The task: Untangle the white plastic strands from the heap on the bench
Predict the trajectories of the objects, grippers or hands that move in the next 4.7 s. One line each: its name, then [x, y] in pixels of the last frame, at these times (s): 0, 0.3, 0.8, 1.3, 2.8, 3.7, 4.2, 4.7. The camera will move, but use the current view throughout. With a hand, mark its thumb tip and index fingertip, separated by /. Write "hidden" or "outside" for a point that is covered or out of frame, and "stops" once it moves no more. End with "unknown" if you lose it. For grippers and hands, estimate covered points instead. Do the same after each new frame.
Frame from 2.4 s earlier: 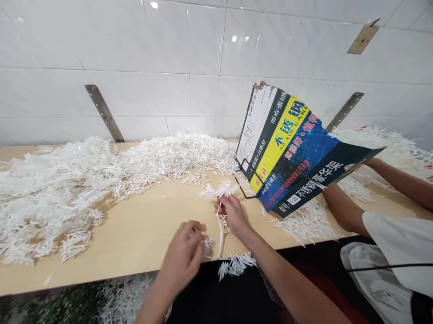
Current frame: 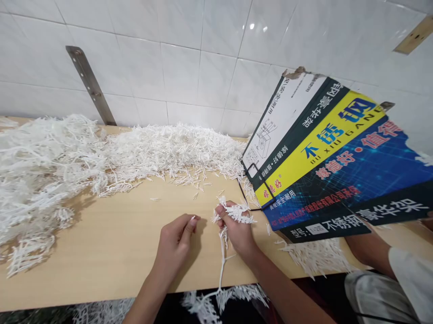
white branched plastic strand cluster: [225, 245] [222, 247] [222, 247] [221, 251] [219, 255] [222, 250] [226, 246] [223, 249]
left hand: [196, 220]/[199, 232] [213, 227]/[210, 242] [204, 217]/[206, 205] [203, 221]/[200, 228] [195, 212]/[194, 221] [205, 217]/[202, 223] [182, 205]/[180, 211] [211, 218]/[211, 218]
right hand: [220, 203]/[224, 212] [211, 211]/[219, 218] [204, 222]/[212, 228] [200, 232]/[206, 235] [208, 232]/[211, 242] [206, 226]/[209, 237] [213, 226]/[220, 240] [207, 229]/[210, 240]

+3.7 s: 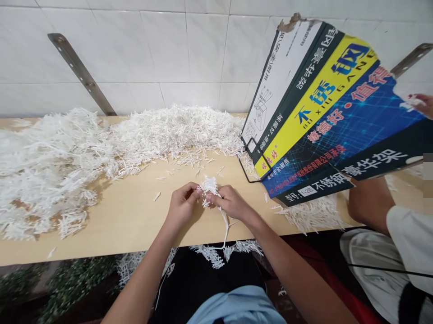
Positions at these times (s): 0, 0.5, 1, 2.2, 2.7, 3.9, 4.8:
left hand: [204, 189]/[202, 195] [181, 180]/[181, 186] [209, 189]/[210, 190] [201, 187]/[204, 190] [208, 189]/[208, 192] [209, 192]/[209, 199] [206, 190]/[202, 202]
right hand: [204, 196]/[210, 206] [211, 195]/[218, 207] [205, 198]/[210, 208] [207, 191]/[210, 193] [210, 189]/[214, 195] [218, 198]/[218, 203] [221, 189]/[221, 195]

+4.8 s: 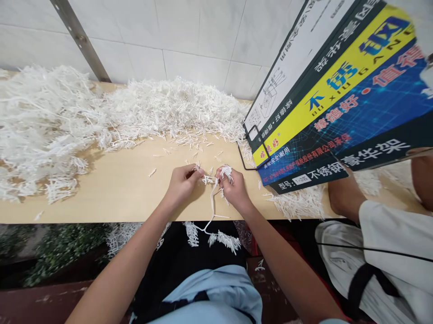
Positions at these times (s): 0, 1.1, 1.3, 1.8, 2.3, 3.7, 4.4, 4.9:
white branched plastic strand cluster: [213, 199] [214, 201] [213, 205] [214, 205] [216, 207] [213, 203] [213, 205] [214, 206]
left hand: [205, 170]/[198, 182] [210, 175]/[214, 163] [214, 178]/[218, 176] [203, 169]/[204, 176] [207, 170]/[209, 166] [212, 170]/[213, 173] [187, 158]/[189, 155] [206, 167]/[208, 162]
right hand: [219, 171]/[217, 178] [206, 187]/[210, 191] [204, 188]/[209, 191] [207, 182]/[217, 190] [209, 182]/[217, 190] [209, 176]/[213, 187] [210, 182]/[217, 190] [208, 179]/[214, 189]

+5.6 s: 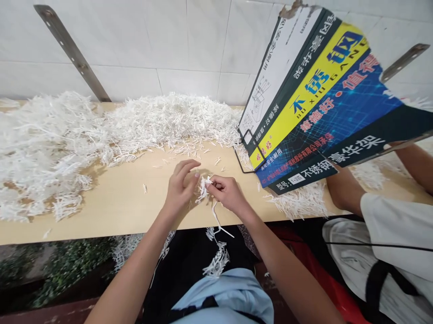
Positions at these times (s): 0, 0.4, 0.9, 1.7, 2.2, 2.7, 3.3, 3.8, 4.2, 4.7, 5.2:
white branched plastic strand cluster: [213, 210] [213, 211] [210, 211] [207, 214] [208, 213] [207, 208] [208, 208] [207, 205] [188, 245] [170, 271] [175, 261]
left hand: [197, 172]/[200, 167] [207, 179]/[206, 178] [206, 182]/[205, 170] [207, 181]/[206, 169] [211, 185]/[210, 171] [206, 181]/[203, 171] [210, 183]/[209, 181] [201, 178]/[198, 172] [180, 215]/[181, 204] [150, 244]/[155, 235] [164, 238]/[169, 230]
right hand: [207, 185]/[211, 193] [208, 181]/[208, 181] [202, 184]/[205, 175] [201, 184]/[199, 181] [208, 176]/[208, 187] [217, 169]/[212, 165] [216, 171]/[212, 181] [216, 172]/[211, 166] [208, 183]/[219, 161] [184, 216]/[168, 203] [149, 200]/[151, 198]

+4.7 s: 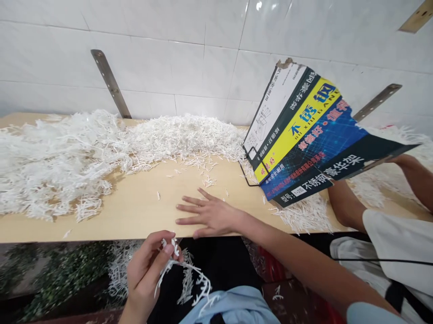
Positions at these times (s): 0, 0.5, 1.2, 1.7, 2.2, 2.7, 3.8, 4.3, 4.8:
white branched plastic strand cluster: [187, 268] [192, 259] [199, 258] [198, 239] [200, 214] [218, 217] [209, 238] [194, 223] [206, 207]
left hand: [170, 242]/[173, 235] [182, 237]/[185, 231] [193, 232]/[195, 228] [195, 211]/[193, 206] [201, 187]/[197, 182] [218, 211]/[219, 213] [181, 212]/[188, 209] [196, 225]/[188, 199] [219, 216]/[221, 215]
right hand: [195, 222]/[180, 208] [166, 204]/[165, 203] [182, 163]/[175, 164] [205, 155]/[200, 156] [200, 209]/[200, 216] [224, 196]/[218, 191] [252, 225]/[226, 209] [207, 209]/[204, 220] [220, 200]/[214, 204]

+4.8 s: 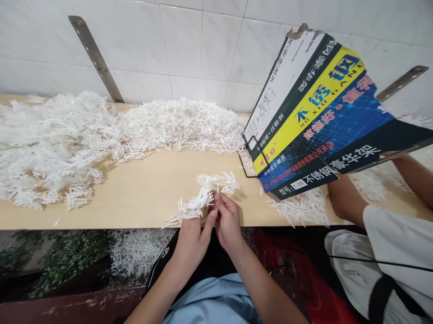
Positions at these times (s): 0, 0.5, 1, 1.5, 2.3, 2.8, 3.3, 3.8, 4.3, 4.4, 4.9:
white branched plastic strand cluster: [201, 200] [197, 195] [197, 193] [198, 188] [202, 188] [197, 197] [205, 194] [202, 196] [201, 196] [203, 192] [203, 198]
left hand: [214, 210]/[216, 208] [210, 181]/[206, 193] [198, 193]/[196, 198] [198, 182]/[198, 179] [203, 169]/[205, 173] [205, 174]/[205, 180] [209, 169]/[210, 176] [204, 170]/[202, 180] [201, 170]/[200, 179] [200, 168]/[201, 175] [208, 175]/[207, 182]
right hand: [215, 193]/[210, 197] [208, 222]/[199, 203] [205, 189]/[193, 180] [201, 172]/[203, 175] [211, 162]/[206, 151] [213, 158]/[212, 159] [211, 162]/[211, 170] [208, 165]/[204, 166] [214, 157]/[212, 152] [212, 160]/[208, 154] [209, 167]/[210, 169]

